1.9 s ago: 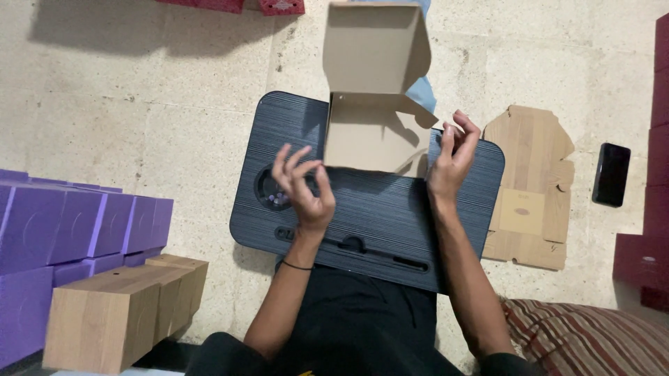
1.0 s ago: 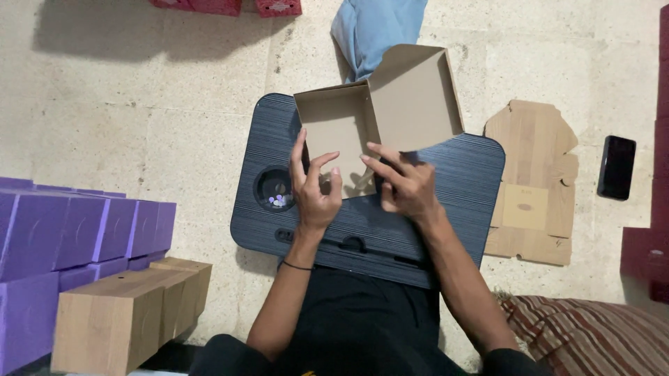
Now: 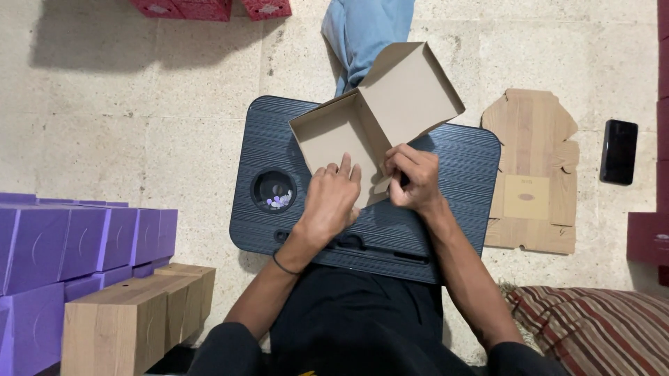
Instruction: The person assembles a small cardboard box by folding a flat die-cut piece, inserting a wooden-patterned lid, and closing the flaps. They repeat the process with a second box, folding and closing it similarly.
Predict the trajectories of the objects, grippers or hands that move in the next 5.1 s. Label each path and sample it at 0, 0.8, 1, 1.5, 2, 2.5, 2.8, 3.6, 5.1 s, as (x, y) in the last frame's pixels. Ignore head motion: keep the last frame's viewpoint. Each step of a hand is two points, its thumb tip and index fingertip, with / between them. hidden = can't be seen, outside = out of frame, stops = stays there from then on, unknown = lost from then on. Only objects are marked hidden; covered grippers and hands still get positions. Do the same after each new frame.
wood-patterned cardboard box: (371, 125) (377, 127) (375, 124) (370, 122) (356, 121) (373, 116) (369, 114) (360, 122) (361, 119)
left hand: (356, 215)/(357, 167) (341, 196)/(350, 185) (331, 186)/(341, 183) (339, 171)/(344, 174) (350, 167)/(352, 161) (314, 179)/(322, 163) (296, 175)/(305, 173) (302, 184)/(307, 179) (331, 180)/(338, 176)
right hand: (394, 170)/(391, 179) (399, 177)/(395, 181) (400, 174)/(397, 180) (366, 168)/(368, 166) (356, 168)/(352, 169) (366, 158)/(362, 160) (373, 152)/(369, 150) (361, 165)/(358, 165) (360, 169)/(360, 174)

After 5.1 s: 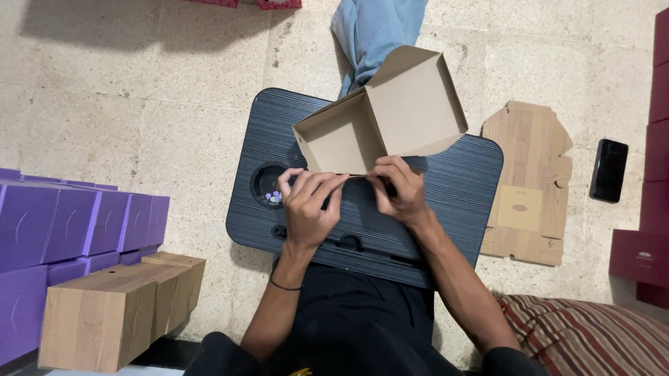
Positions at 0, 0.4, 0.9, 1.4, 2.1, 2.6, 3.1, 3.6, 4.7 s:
wood-patterned cardboard box: (374, 120) (370, 121) (376, 114) (378, 109) (394, 102) (399, 111) (396, 130) (393, 133) (398, 142)
left hand: (340, 179)/(349, 176) (335, 180)/(340, 179) (365, 189)/(364, 175) (349, 220)/(347, 203) (322, 71)/(332, 72) (373, 58)/(375, 51) (360, 115)/(361, 94) (356, 112)/(360, 98) (361, 129)/(363, 103)
right hand: (369, 171)/(369, 176) (369, 173)/(369, 177) (376, 167)/(382, 166) (405, 144)/(414, 133) (477, 99)/(451, 96) (455, 64)/(444, 69) (460, 118)/(454, 87) (444, 159)/(448, 97) (440, 152)/(447, 120)

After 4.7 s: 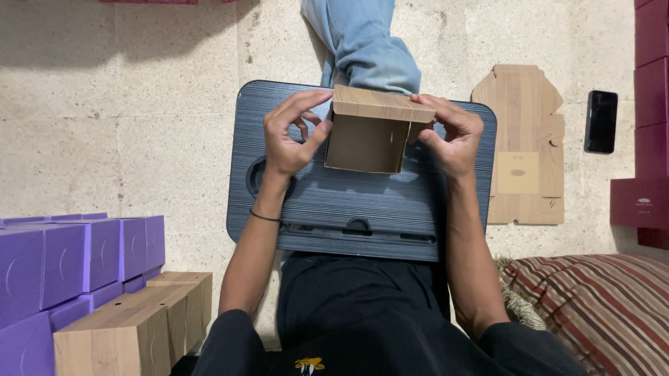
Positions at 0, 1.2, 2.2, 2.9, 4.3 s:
left hand: (331, 121)/(329, 93) (342, 141)/(338, 110) (339, 143)/(336, 113) (340, 145)/(336, 115) (322, 158)/(332, 126)
right hand: (417, 133)/(419, 98) (411, 140)/(416, 101) (408, 144)/(415, 104) (402, 149)/(413, 110) (403, 164)/(403, 111)

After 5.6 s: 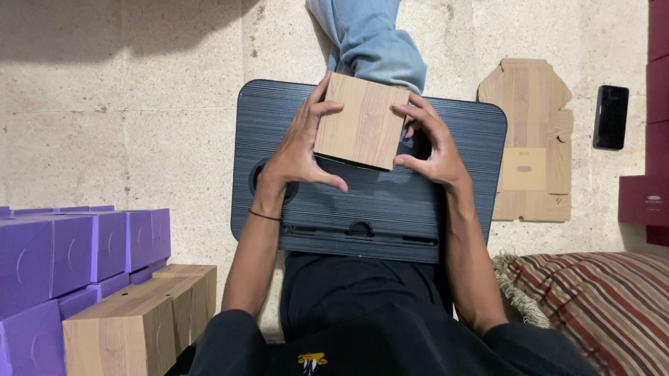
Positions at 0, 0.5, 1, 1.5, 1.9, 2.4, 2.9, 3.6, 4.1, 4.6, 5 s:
wood-patterned cardboard box: (362, 122) (361, 122) (361, 121) (362, 122) (362, 122) (361, 121) (363, 127) (362, 128) (362, 125) (362, 118) (288, 151)
left hand: (351, 191)/(343, 107) (359, 173)/(344, 97) (359, 170)/(344, 96) (355, 179)/(345, 99) (346, 158)/(346, 101) (344, 157)/(346, 99) (318, 140)/(324, 81) (318, 125)/(326, 82) (325, 118)/(328, 84) (344, 152)/(321, 122) (252, 189)/(245, 156)
right hand: (391, 163)/(397, 106) (388, 166)/(396, 108) (380, 192)/(393, 105) (379, 176)/(393, 106) (380, 180)/(393, 106) (382, 164)/(393, 106) (388, 163)/(417, 85) (388, 157)/(415, 85) (391, 142)/(404, 92) (392, 122)/(384, 100) (405, 105)/(383, 111)

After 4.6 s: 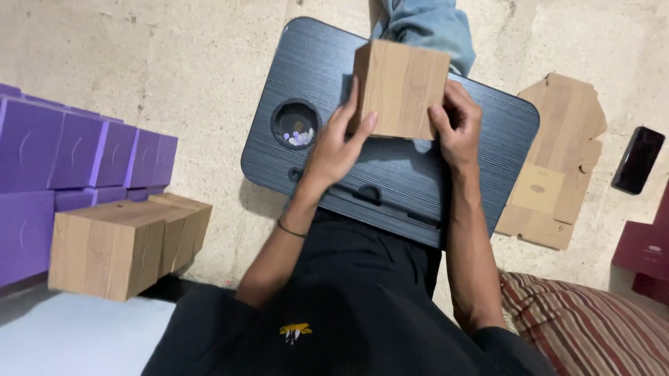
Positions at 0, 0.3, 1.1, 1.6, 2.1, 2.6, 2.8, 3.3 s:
wood-patterned cardboard box: (402, 90) (319, 104) (89, 249) (89, 249) (103, 251) (88, 258) (68, 263) (68, 263)
left hand: (378, 118)/(360, 83) (275, 132)/(274, 97) outside/(5, 309) (22, 262)/(19, 268) (122, 234)/(117, 199) (136, 235)/(105, 190) (218, 190)/(213, 178) (251, 236)/(256, 247)
right hand: (433, 102)/(430, 77) (452, 87)/(425, 90) (447, 95)/(429, 100) (446, 94)/(431, 99) (444, 90)/(432, 95) (443, 90)/(430, 95) (442, 87)/(430, 94) (439, 83)/(427, 90)

